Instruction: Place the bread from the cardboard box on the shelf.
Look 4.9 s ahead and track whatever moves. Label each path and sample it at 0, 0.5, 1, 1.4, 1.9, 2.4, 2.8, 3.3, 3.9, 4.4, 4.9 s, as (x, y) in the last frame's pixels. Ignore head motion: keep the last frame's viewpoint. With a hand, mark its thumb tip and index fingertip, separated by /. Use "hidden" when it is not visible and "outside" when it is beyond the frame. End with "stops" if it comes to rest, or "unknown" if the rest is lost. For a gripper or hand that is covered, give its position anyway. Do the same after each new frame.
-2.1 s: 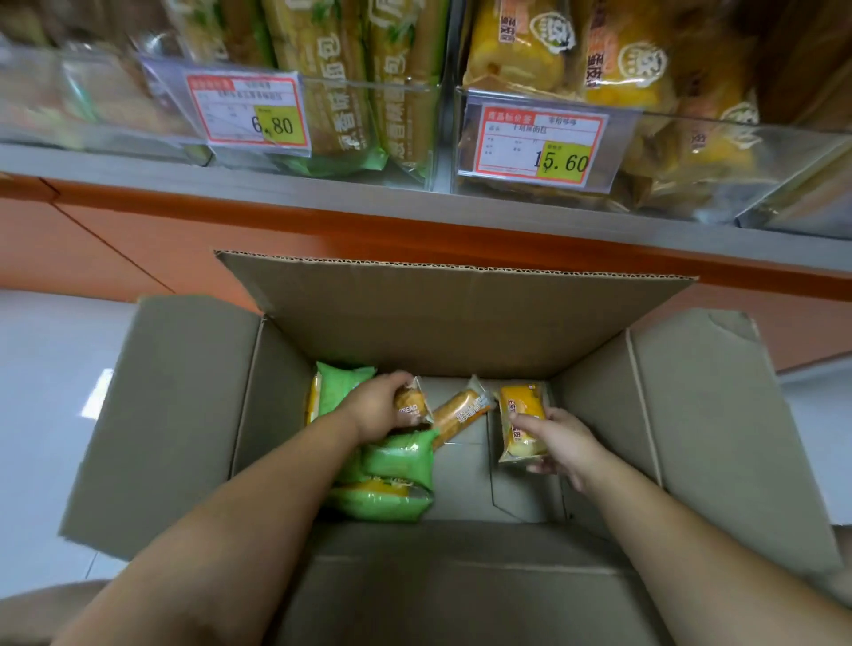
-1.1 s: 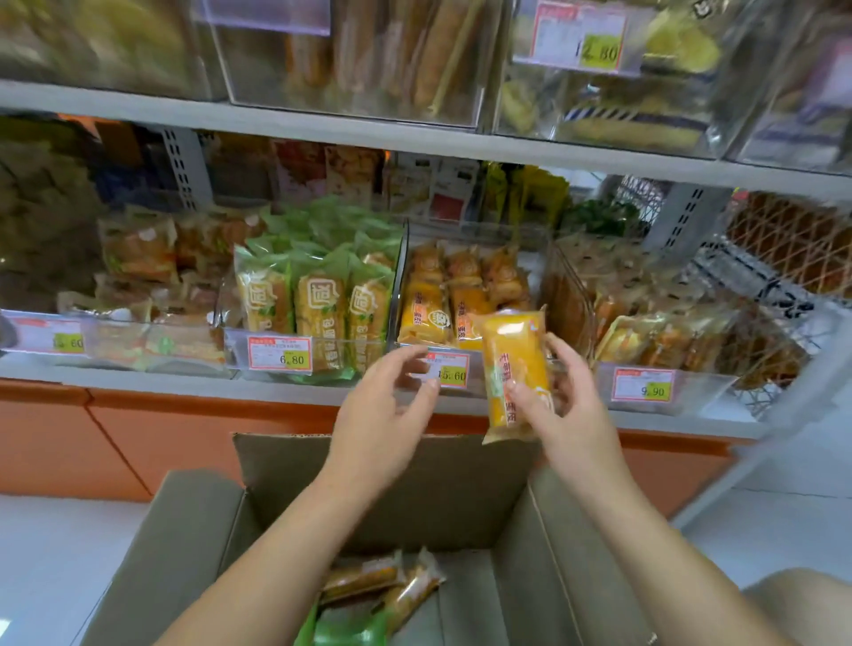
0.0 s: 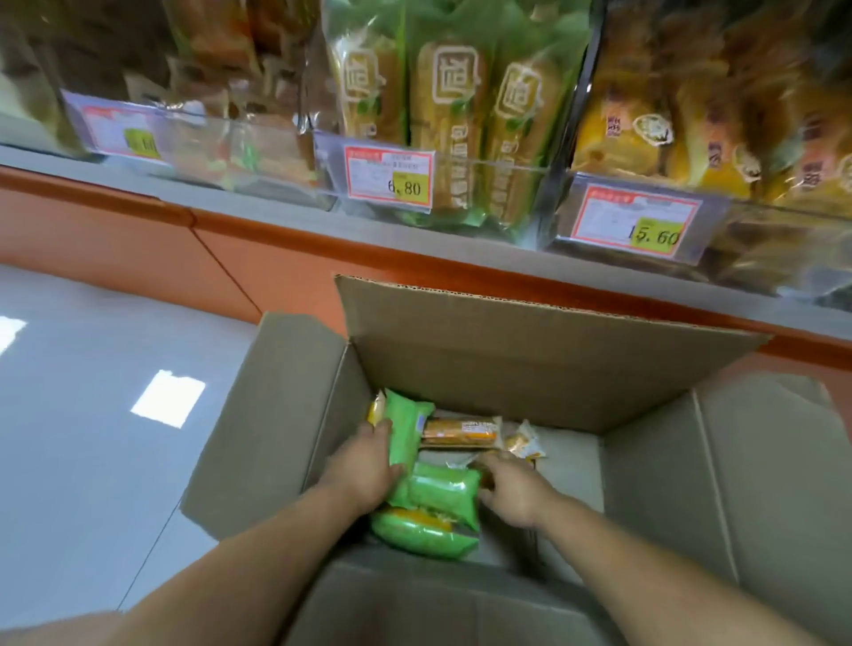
green-wrapped bread pack: (403, 426) (413, 438) (474, 434) (460, 441) (442, 415) (447, 385) (377, 239) (209, 17) (206, 15) (266, 35) outside
green-wrapped bread pack: (437, 489) (454, 489) (518, 488) (520, 477) (542, 465) (520, 441) (506, 219) outside (348, 72) (357, 93) (357, 93)
left hand: (406, 463)/(394, 422) (428, 466)/(396, 416) (499, 498)/(465, 440) (491, 478)/(471, 441) (436, 440)/(458, 424) (452, 439)/(483, 381) (397, 280)/(424, 234) (231, 20)/(274, 16) (191, 21)/(270, 31) (276, 46)/(314, 22) (369, 67)/outside
right hand: (476, 488)/(472, 461) (465, 485)/(463, 451) (538, 451)/(519, 482) (511, 496)/(507, 459) (530, 472)/(519, 442) (537, 470)/(510, 379) (561, 246)/(572, 142) outside (343, 94)/outside (353, 15)/outside outside

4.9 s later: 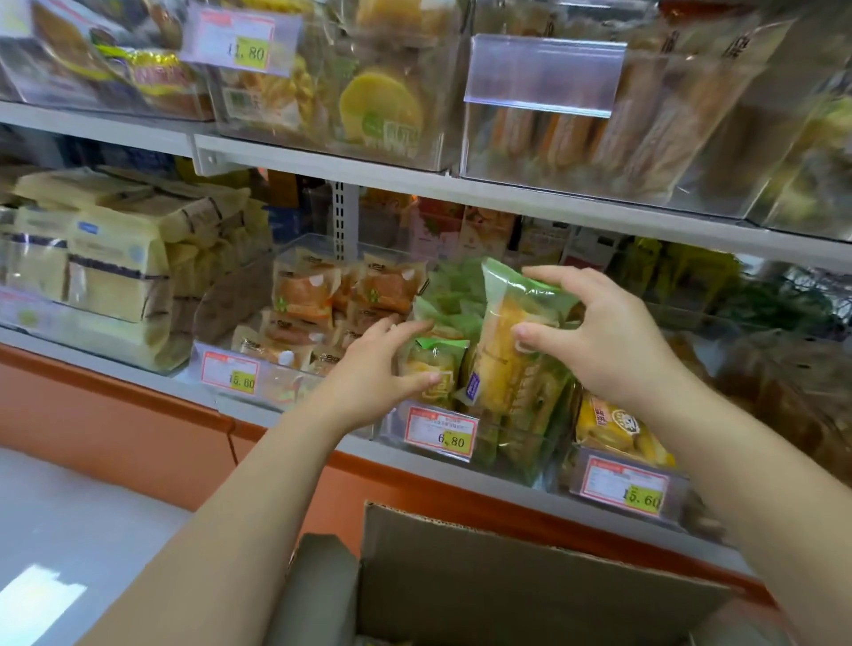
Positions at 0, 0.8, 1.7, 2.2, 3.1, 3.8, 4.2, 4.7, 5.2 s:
green-wrapped bread pack: (510, 346) (486, 392) (487, 403) stops
green-wrapped bread pack: outside outside outside outside outside (646, 355) (617, 340) (583, 364) (564, 357)
left hand: (443, 370)/(435, 316) (434, 369)/(432, 323) (460, 623)/(478, 576) outside outside (430, 374)/(379, 312) (438, 384)/(385, 306) (436, 382)/(391, 315) (434, 382)/(389, 317)
right hand: (513, 327)/(524, 264) (476, 384)/(489, 334) (505, 631)/(491, 580) outside outside/(562, 624) (640, 325)/(667, 273) (642, 284)/(668, 250) (584, 323)/(604, 277) (571, 334)/(572, 281)

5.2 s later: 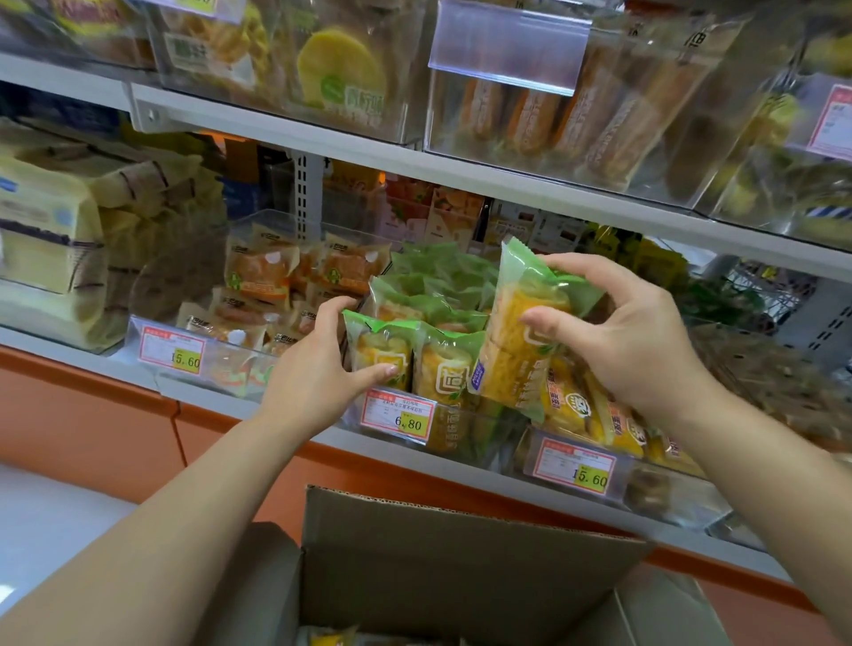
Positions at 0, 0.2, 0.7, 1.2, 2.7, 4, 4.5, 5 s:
green-wrapped bread pack: (519, 333) (508, 328) (507, 348) (503, 355) (497, 348) (506, 368) (498, 378) (496, 390)
left hand: (393, 364)/(348, 296) (393, 363)/(349, 295) (393, 367)/(350, 298) (397, 367)/(359, 288) (443, 357)/(442, 328) (505, 330)/(506, 263) (490, 327)/(488, 292) (494, 352)/(486, 297)
right hand: (529, 314)/(531, 260) (528, 312)/(520, 260) (525, 330)/(514, 290) (517, 330)/(518, 299) (487, 317)/(508, 282) (526, 335)/(524, 285) (504, 341)/(501, 313) (517, 304)/(514, 313)

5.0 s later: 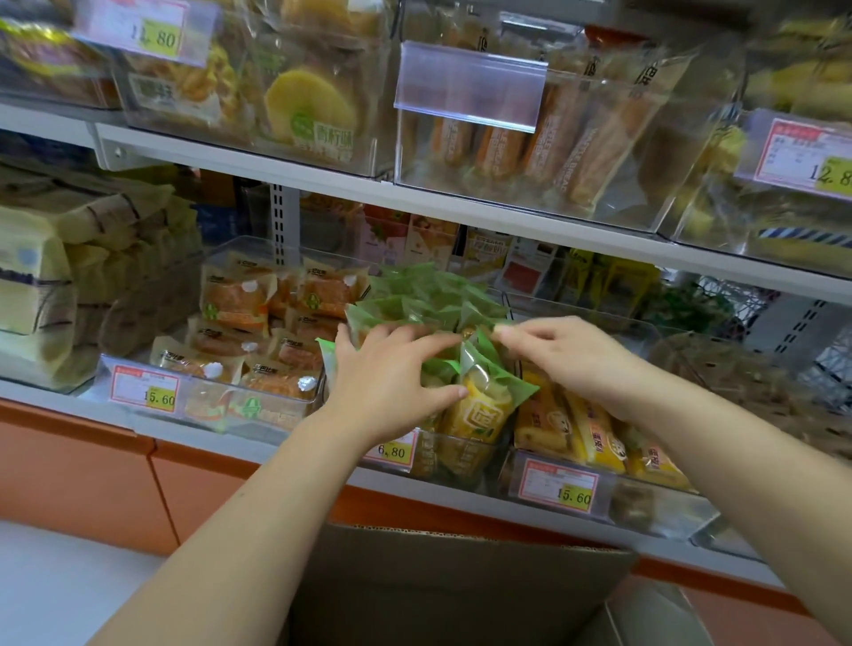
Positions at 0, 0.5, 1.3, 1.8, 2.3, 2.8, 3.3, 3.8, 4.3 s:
left hand: (474, 377)/(464, 321) (482, 376)/(465, 342) (466, 368)/(460, 340) (454, 383)/(454, 346) outside outside outside outside outside
right hand: (494, 328)/(492, 336) (491, 338)/(498, 343) (490, 379)/(476, 348) (486, 391)/(476, 361) outside outside outside outside outside

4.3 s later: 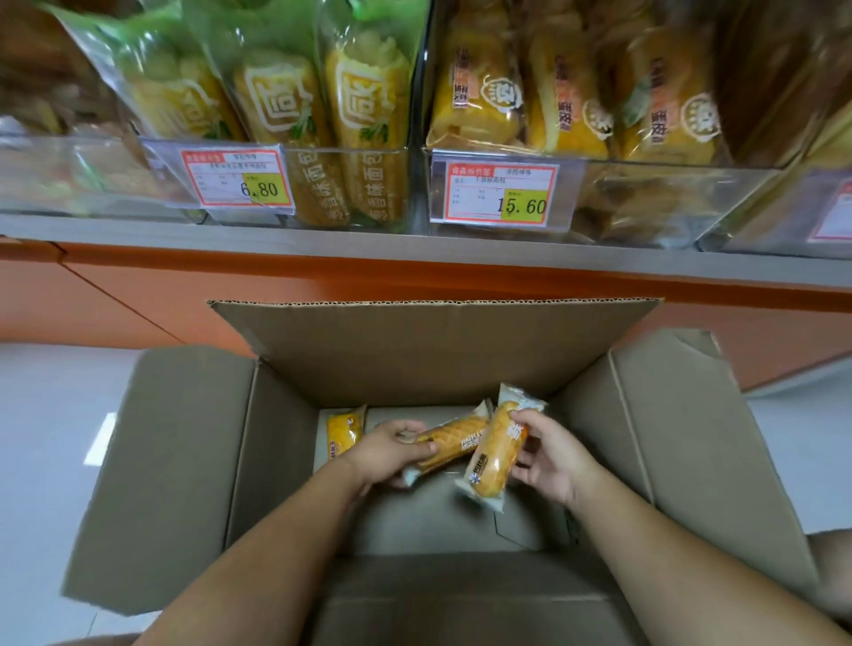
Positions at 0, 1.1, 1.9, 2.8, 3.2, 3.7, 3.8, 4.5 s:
waffle bread in clear wrapper: (446, 442) (523, 462) (799, 194) (817, 87) outside outside outside outside
waffle bread in clear wrapper: (499, 448) (682, 458) outside outside outside outside outside outside
left hand: (438, 445)/(430, 432) (580, 344)/(605, 371) outside outside outside outside outside outside
right hand: (506, 417)/(501, 415) (654, 420)/(614, 369) outside outside outside outside outside outside

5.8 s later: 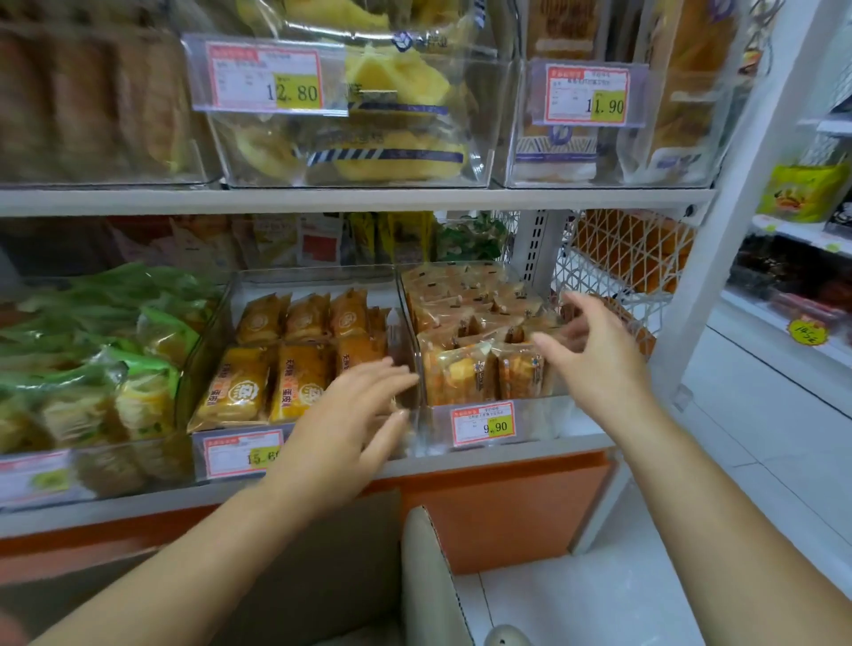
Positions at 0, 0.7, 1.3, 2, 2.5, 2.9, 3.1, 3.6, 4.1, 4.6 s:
yellow-wrapped cake pack: hidden outside outside (284, 637) (305, 476) (333, 320) (290, 283) (262, 301) (259, 294) (259, 294)
left hand: (409, 412)/(423, 368) outside outside outside/(265, 635) (255, 524)/(250, 446) (190, 387)/(202, 345) (189, 377)/(213, 347) (193, 381)/(218, 353) (282, 340)/(284, 283) (288, 323)/(283, 288)
right hand: (536, 328)/(559, 288) outside outside (285, 626)/(266, 637) (255, 488)/(290, 427) (294, 301)/(344, 264) (252, 267)/(291, 235) (254, 269)/(270, 252) (304, 327)/(298, 301) (299, 326)/(310, 299)

